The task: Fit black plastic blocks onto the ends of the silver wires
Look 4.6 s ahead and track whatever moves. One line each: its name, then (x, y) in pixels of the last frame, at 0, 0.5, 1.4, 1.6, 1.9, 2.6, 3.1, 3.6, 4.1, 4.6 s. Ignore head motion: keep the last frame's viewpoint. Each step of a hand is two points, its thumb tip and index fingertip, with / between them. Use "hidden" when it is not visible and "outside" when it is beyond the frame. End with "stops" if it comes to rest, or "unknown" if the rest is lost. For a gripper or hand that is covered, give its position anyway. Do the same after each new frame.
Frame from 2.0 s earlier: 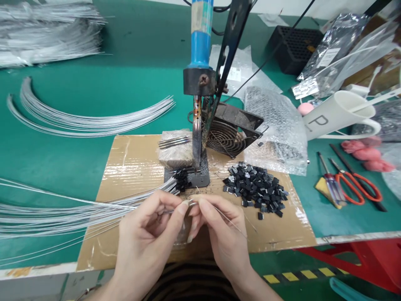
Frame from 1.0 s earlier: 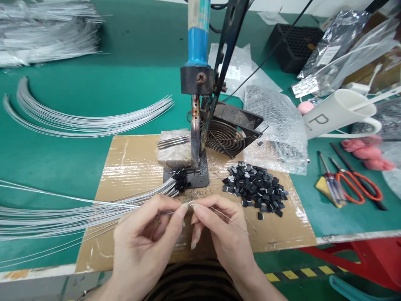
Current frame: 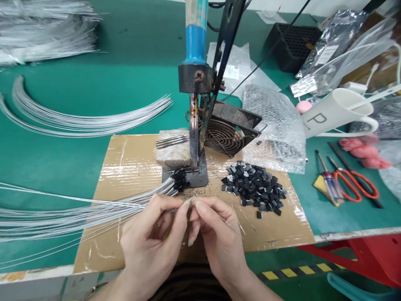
pair of silver wires: (88, 200) (93, 201) (92, 198) (92, 198) (94, 197) (97, 194) (98, 190) (98, 183) (101, 177) (101, 172)
small black plastic block: (224, 188) (224, 188) (218, 191) (216, 193) (213, 196) (198, 204) (200, 196) (195, 184) (195, 178) (195, 172)
thin solder wire: (229, 219) (254, 215) (245, 228) (253, 220) (249, 216) (237, 219) (227, 204) (217, 198) (228, 207) (229, 201)
left hand: (186, 210)/(186, 211) (181, 201)/(181, 202) (181, 202)/(180, 208) (181, 202)/(179, 208) (181, 203)/(181, 208) (193, 203)/(195, 212) (190, 199)/(191, 206) (188, 186)/(186, 193) (188, 181)/(189, 186) (187, 176)/(189, 180)
right hand: (196, 203)/(192, 207) (234, 189)/(229, 189) (222, 193)/(219, 192) (221, 195)/(219, 196) (212, 195)/(212, 195) (201, 197)/(196, 194) (226, 197)/(205, 179) (227, 194)/(225, 215) (207, 190)/(211, 200) (206, 183)/(212, 192)

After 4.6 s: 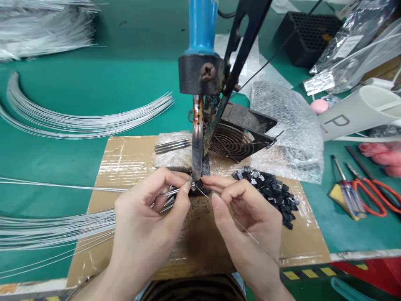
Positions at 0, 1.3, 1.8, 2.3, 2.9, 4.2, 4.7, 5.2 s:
pair of silver wires: (88, 188) (85, 189) (80, 188) stops
thin solder wire: (238, 222) (239, 226) (239, 228) (240, 227) (240, 229) (235, 235) stops
right hand: (211, 197)/(218, 210) (212, 200)/(217, 212) (211, 199)/(216, 213) (211, 198)/(216, 212) (210, 199)/(215, 211) (208, 202)/(211, 212) stops

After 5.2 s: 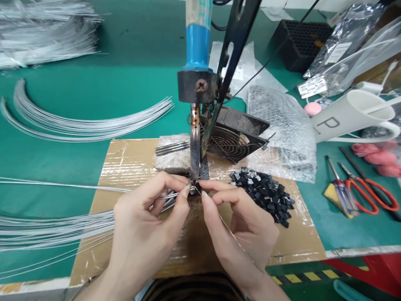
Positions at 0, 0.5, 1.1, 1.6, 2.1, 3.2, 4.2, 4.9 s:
pair of silver wires: (88, 187) (87, 188) (85, 189) (86, 189) (69, 214) hidden hidden hidden
pair of silver wires: hidden hidden hidden hidden hidden hidden (19, 186) (58, 191)
thin solder wire: (230, 232) (230, 232) (229, 230) (230, 231) (261, 237) (301, 220) (263, 208) (220, 241)
left hand: (188, 190)/(190, 195) (187, 192)/(191, 198) (187, 191)/(192, 197) (188, 193)/(191, 198) (161, 205)/(166, 204) (144, 124)/(143, 126) (124, 211)/(113, 224) (160, 224)/(153, 239)
right hand: (204, 201)/(206, 208) (204, 202)/(205, 207) (204, 201)/(205, 205) (205, 201)/(205, 207) (291, 198)/(264, 198) (326, 215)/(279, 204) (270, 218)/(254, 220) (185, 232)/(189, 246)

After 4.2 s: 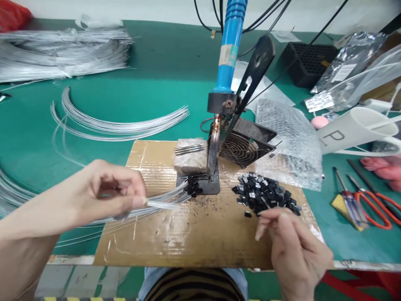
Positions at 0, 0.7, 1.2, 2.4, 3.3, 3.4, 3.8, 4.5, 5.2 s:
pair of silver wires: (83, 166) (105, 174) (112, 169) (120, 170) stops
thin solder wire: (269, 207) (229, 232) (236, 237) (238, 223) (241, 220) (241, 220) (236, 223) (240, 223) (240, 221)
left hand: (150, 197)/(139, 207) (178, 211)/(170, 225) (193, 216)/(190, 224) (199, 206)/(196, 217) (201, 204)/(198, 217) (201, 204)/(198, 216) (200, 204)/(200, 216) (198, 203)/(199, 212) (197, 206)/(196, 215)
right hand: (276, 216)/(261, 217) (198, 221)/(201, 235) (205, 216)/(205, 232) (209, 208)/(204, 209) (212, 205)/(207, 213) (212, 205)/(207, 212) (212, 205)/(206, 207) (215, 205)/(206, 203) (212, 206)/(207, 210)

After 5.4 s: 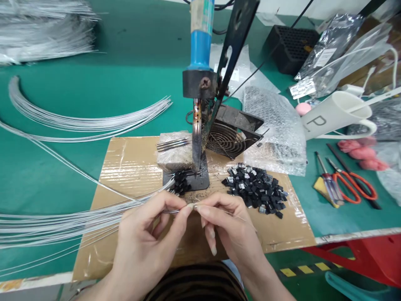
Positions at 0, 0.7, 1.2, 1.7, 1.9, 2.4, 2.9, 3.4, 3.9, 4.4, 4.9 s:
pair of silver wires: (85, 176) (86, 179) (95, 188) (95, 191) (95, 190) (94, 183) (100, 176) (99, 174) (98, 173) (97, 169) (98, 166)
small black plastic block: (239, 205) (239, 205) (239, 205) (237, 201) (233, 201) (220, 201) (204, 202) (203, 202) (203, 198) (200, 186) (197, 179)
thin solder wire: (232, 214) (232, 221) (261, 202) (267, 227) (268, 225) (259, 219) (245, 214) (243, 214) (232, 206) (237, 223) (232, 213)
left hand: (185, 208)/(184, 218) (188, 209)/(186, 211) (182, 201)/(182, 204) (187, 204)/(186, 208) (185, 204)/(184, 208) (185, 205)/(183, 211) (196, 206)/(198, 215) (197, 205)/(198, 211) (195, 201)/(196, 208) (191, 189)/(191, 194) (190, 184)/(190, 189)
right hand: (199, 207)/(198, 214) (201, 204)/(196, 210) (268, 205)/(247, 208) (238, 205)/(236, 202) (234, 206)/(233, 202) (219, 200)/(217, 195) (206, 201)/(203, 197) (205, 201)/(202, 198) (232, 197)/(209, 186) (222, 199)/(220, 213) (207, 191)/(212, 199)

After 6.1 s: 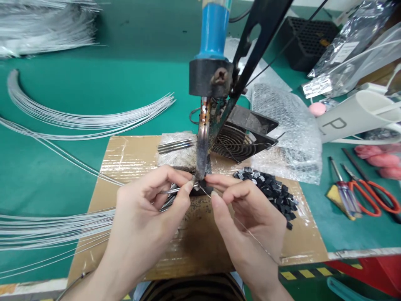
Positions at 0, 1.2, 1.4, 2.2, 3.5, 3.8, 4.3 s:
thin solder wire: (242, 225) (238, 228) (238, 228) (239, 232) (236, 232) stops
right hand: (213, 196)/(220, 210) (210, 200)/(215, 209) (210, 199)/(215, 210) (210, 198)/(213, 209) (207, 199)/(210, 205) stops

